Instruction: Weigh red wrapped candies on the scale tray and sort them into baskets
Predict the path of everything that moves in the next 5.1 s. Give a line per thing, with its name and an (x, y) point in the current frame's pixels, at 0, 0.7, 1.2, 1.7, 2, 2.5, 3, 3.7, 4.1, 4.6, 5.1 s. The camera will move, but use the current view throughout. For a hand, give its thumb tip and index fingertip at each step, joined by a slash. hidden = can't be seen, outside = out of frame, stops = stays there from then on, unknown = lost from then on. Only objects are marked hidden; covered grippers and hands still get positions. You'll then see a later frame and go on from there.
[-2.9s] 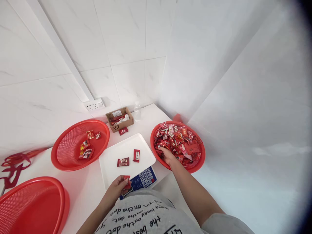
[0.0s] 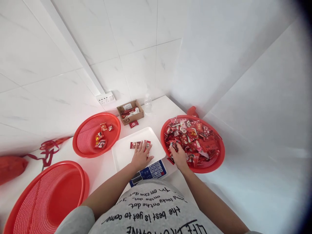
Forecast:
small red wrapped candy: hidden (136, 159) (136, 159) (138, 157) (138, 156) (138, 157) (127, 160) (134, 158) (135, 159) hidden hidden
left hand: (151, 156)/(150, 145) (134, 156)/(135, 153) (138, 162)/(136, 158) (139, 156)/(136, 159) (139, 156)/(136, 159) (138, 157)/(136, 160) (135, 157)/(134, 160) (136, 156)/(138, 160) (134, 154)/(133, 151) (148, 151)/(144, 141) (144, 153)/(142, 144)

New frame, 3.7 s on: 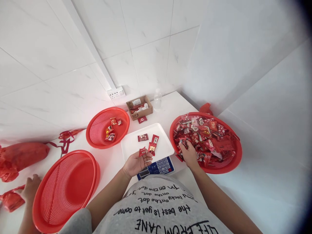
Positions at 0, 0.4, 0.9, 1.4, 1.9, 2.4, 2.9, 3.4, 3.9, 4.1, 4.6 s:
dark red candy packet: (143, 137) (143, 137) (143, 136) hidden hidden hidden hidden (153, 139) stops
red candy with white label: (155, 138) (155, 138) (154, 140) (155, 141) (156, 145) (156, 146) (157, 149) (154, 153) (152, 152) (151, 151) (148, 150)
red candy with yellow label: (152, 148) (152, 148) hidden hidden hidden hidden hidden hidden (138, 139) stops
small red wrapped candy: (143, 152) (144, 153) hidden hidden hidden hidden (138, 152) (141, 146) (144, 139) (146, 137) (146, 137)
red and white wrapped candy: (183, 143) (183, 143) (183, 143) (183, 143) (184, 143) (184, 143) (184, 142) (183, 143) (184, 143) (181, 144) (157, 157)
left hand: (145, 150)/(146, 154) (142, 148)/(141, 146) (156, 146)/(153, 136) (152, 148)/(150, 139) (155, 153)/(156, 145) (155, 151)/(156, 142) (156, 145)/(151, 136) (156, 148)/(154, 136) (154, 151)/(154, 139) (155, 149)/(154, 139) (155, 156)/(154, 157)
right hand: (180, 143)/(180, 144) (180, 143)/(180, 143) (180, 142)/(180, 142) (180, 143)/(180, 143) (180, 142)/(180, 142) (180, 142)/(180, 142) (180, 143)/(180, 143) (180, 142)/(180, 142) (180, 142)/(180, 141) (177, 146)/(177, 141) (157, 161)/(154, 154)

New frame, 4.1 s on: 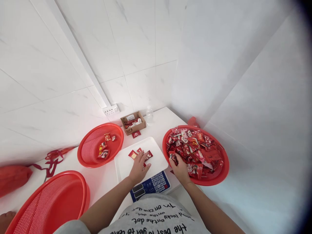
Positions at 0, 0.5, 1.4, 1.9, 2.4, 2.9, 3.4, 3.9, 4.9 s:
red and white wrapped candy: (173, 157) (151, 173) (150, 177) (148, 178) (146, 177) (146, 177) (146, 174) (131, 168) hidden
left hand: (149, 164)/(148, 153) (148, 171)/(148, 173) (149, 171)/(150, 179) (148, 172)/(152, 183) (145, 170)/(149, 182) (144, 170)/(147, 180) (144, 169)/(145, 175) (134, 165)/(132, 165) (148, 162)/(149, 152)
right hand: (170, 159)/(170, 154) (151, 177)/(148, 169) (151, 173)/(156, 182) (148, 174)/(152, 185) (146, 175)/(150, 184) (145, 174)/(149, 183) (150, 170)/(152, 180) (156, 189)/(153, 184) (157, 189)/(153, 183)

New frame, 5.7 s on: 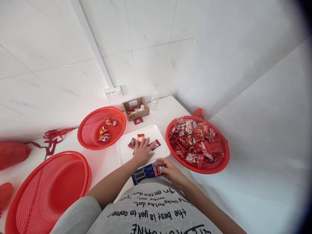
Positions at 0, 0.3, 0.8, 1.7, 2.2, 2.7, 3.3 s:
dark red candy packet: (155, 144) (152, 146) (148, 149) (144, 154) stops
red and white wrapped candy: (133, 143) (133, 143) (133, 140) (138, 138) stops
left hand: (153, 153)/(155, 143) (155, 155)/(157, 148) (148, 149)/(144, 139) (136, 151)/(134, 142) (120, 162)/(117, 155) (118, 155)/(115, 151) (97, 145)/(100, 146)
right hand: (161, 172)/(156, 161) (160, 171)/(156, 161) (162, 169)/(157, 157) (176, 155)/(173, 146) (177, 156)/(171, 149) stops

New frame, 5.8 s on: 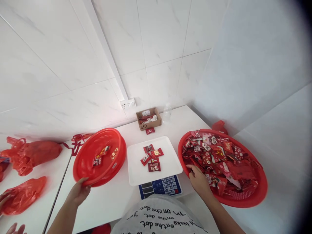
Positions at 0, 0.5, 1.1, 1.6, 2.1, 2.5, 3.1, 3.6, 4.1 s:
red plastic mesh basket: (97, 157) (64, 153) (61, 181) (48, 190) stops
red plastic mesh basket: (108, 161) (108, 161) (108, 161) (114, 137) (108, 138) stops
left hand: (92, 175)/(89, 175) (66, 183)/(61, 182) (76, 186)/(79, 179) (107, 152)/(112, 153) (99, 157)/(103, 155) (125, 163)/(123, 160) (158, 164)/(154, 147) (162, 165)/(162, 159) (144, 138)/(145, 140)

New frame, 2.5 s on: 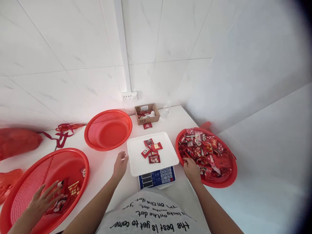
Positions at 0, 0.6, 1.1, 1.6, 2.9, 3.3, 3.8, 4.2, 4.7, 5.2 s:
shiny red wrapped candy: hidden hidden hidden hidden hidden (190, 158) (155, 167) (152, 168) stops
left hand: (128, 156)/(125, 153) (159, 157)/(155, 141) (163, 158)/(162, 152) (148, 132)/(148, 134) (132, 141)/(136, 138) (147, 156)/(147, 150) (156, 162)/(155, 167) (153, 163)/(153, 167) (152, 164)/(152, 168) (151, 162)/(151, 165)
right hand: (187, 162)/(183, 159) (187, 162)/(183, 160) (187, 163)/(182, 160) (187, 162)/(182, 160) (187, 162)/(182, 160) (189, 158)/(185, 153) (174, 162)/(174, 151) (184, 159)/(179, 156) (186, 155)/(190, 148) (179, 154)/(184, 148)

